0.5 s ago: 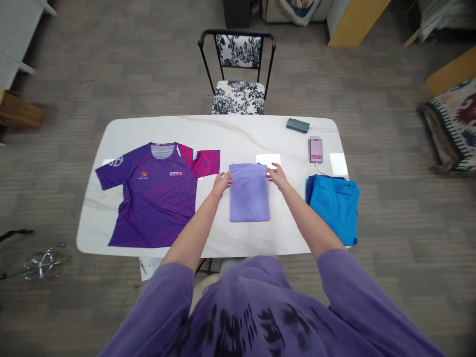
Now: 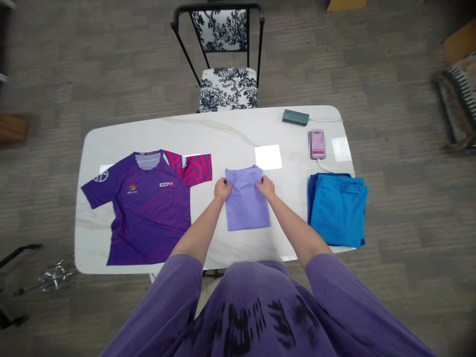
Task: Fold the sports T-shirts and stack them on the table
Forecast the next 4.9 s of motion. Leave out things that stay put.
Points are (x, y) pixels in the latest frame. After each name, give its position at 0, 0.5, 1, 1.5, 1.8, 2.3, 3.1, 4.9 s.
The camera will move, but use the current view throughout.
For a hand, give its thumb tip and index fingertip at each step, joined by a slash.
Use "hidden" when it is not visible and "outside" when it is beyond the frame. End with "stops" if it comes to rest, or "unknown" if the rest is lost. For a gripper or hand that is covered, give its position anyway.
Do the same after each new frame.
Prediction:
lavender T-shirt: (246, 198) (249, 213) (316, 287) (346, 212) stops
purple and pink sports T-shirt: (151, 208) (151, 208) (151, 208) (151, 208) (151, 208) (151, 208) (149, 210) (217, 212)
left hand: (234, 184)/(229, 182) (238, 218)/(237, 210) (322, 348)/(316, 316) (341, 212)/(327, 200) (291, 265)/(285, 254) (199, 288)/(198, 284) (177, 267)/(183, 254) (150, 202)/(148, 202)
right hand: (256, 184)/(259, 182) (263, 216)/(265, 212) outside/(384, 328) (399, 223)/(418, 210) (355, 235)/(359, 218) (323, 237)/(328, 221) (186, 193)/(190, 181) (216, 273)/(214, 274)

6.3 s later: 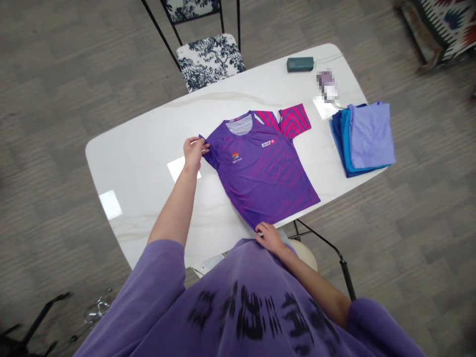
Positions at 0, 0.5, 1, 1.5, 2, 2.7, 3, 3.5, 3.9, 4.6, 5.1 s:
purple and pink sports T-shirt: (262, 172) (273, 168) (269, 163) (267, 165) (265, 161) (269, 165) (272, 170) (273, 168) (280, 165) (284, 162) (266, 171)
left hand: (205, 137)/(199, 139) (252, 134)/(247, 131) (250, 181)/(235, 169) (244, 181)/(233, 168) (245, 180)/(233, 169) (244, 181)/(234, 172) (258, 146)/(259, 136) (273, 139)/(273, 129) (312, 119)/(308, 115) unknown
right hand: (257, 235)/(256, 235) (289, 226)/(289, 229) (269, 161)/(268, 160) (261, 122)/(266, 122) (258, 138)/(260, 137) (279, 215)/(281, 217) (282, 219)/(283, 221) (290, 235)/(289, 234) (322, 200)/(325, 198) (314, 200)/(313, 202) (292, 216)/(289, 213)

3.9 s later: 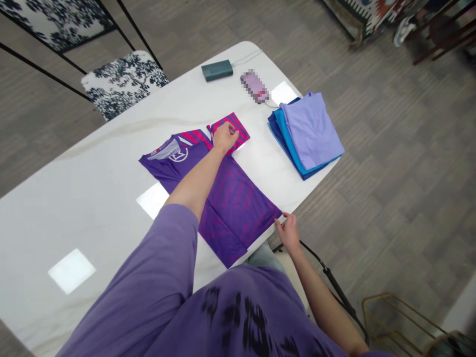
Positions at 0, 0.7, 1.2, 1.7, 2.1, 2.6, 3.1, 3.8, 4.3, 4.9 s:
purple and pink sports T-shirt: (220, 193) (217, 194) (206, 206) (208, 205) (205, 199) (204, 199) (205, 203) (207, 211) (222, 230) (194, 195)
right hand: (277, 220)/(282, 215) (263, 229)/(264, 231) (249, 251)/(244, 248) (244, 248)/(242, 247) (248, 251)/(245, 250) (241, 249)/(243, 247) (240, 255)/(240, 250) (249, 242)/(252, 239) (276, 266)/(272, 263) (183, 169)/(191, 162)

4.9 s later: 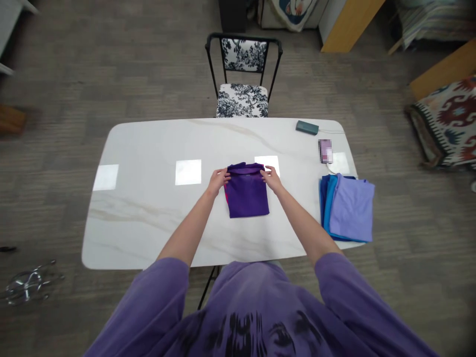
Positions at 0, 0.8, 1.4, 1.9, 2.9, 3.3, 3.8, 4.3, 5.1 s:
purple and pink sports T-shirt: (246, 190) (247, 191) (317, 228) (359, 209) (352, 209) stops
left hand: (230, 171)/(226, 173) (240, 173)/(236, 175) (332, 237)/(319, 226) (372, 204)/(353, 189) (304, 184)/(291, 178) (300, 182)/(288, 176) stops
right hand: (261, 173)/(265, 171) (260, 174)/(263, 173) (377, 236)/(372, 234) (406, 206)/(411, 199) (361, 169)/(358, 169) (337, 146)/(339, 143) (334, 145)/(338, 142) (336, 147)/(337, 143) (339, 144)/(339, 141)

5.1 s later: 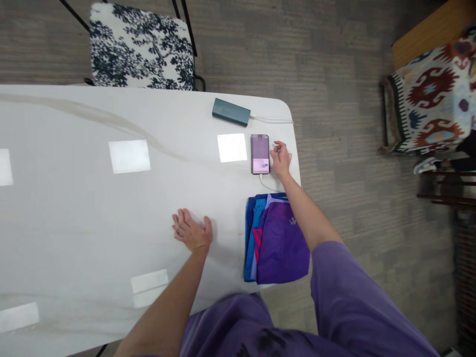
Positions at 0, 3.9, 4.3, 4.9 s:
purple and pink sports T-shirt: (283, 244) outside outside outside

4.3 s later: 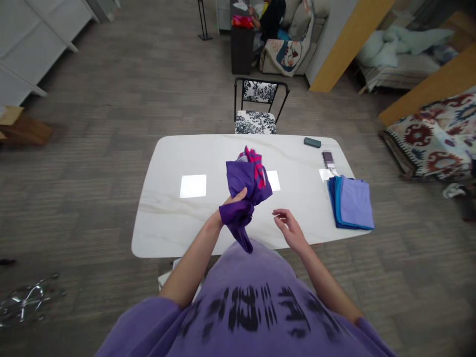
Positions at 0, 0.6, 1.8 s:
purple and pink sports T-shirt: (268, 216) (267, 206) (470, 234)
right hand: (276, 220)/(274, 213) (318, 191)/(314, 193) outside

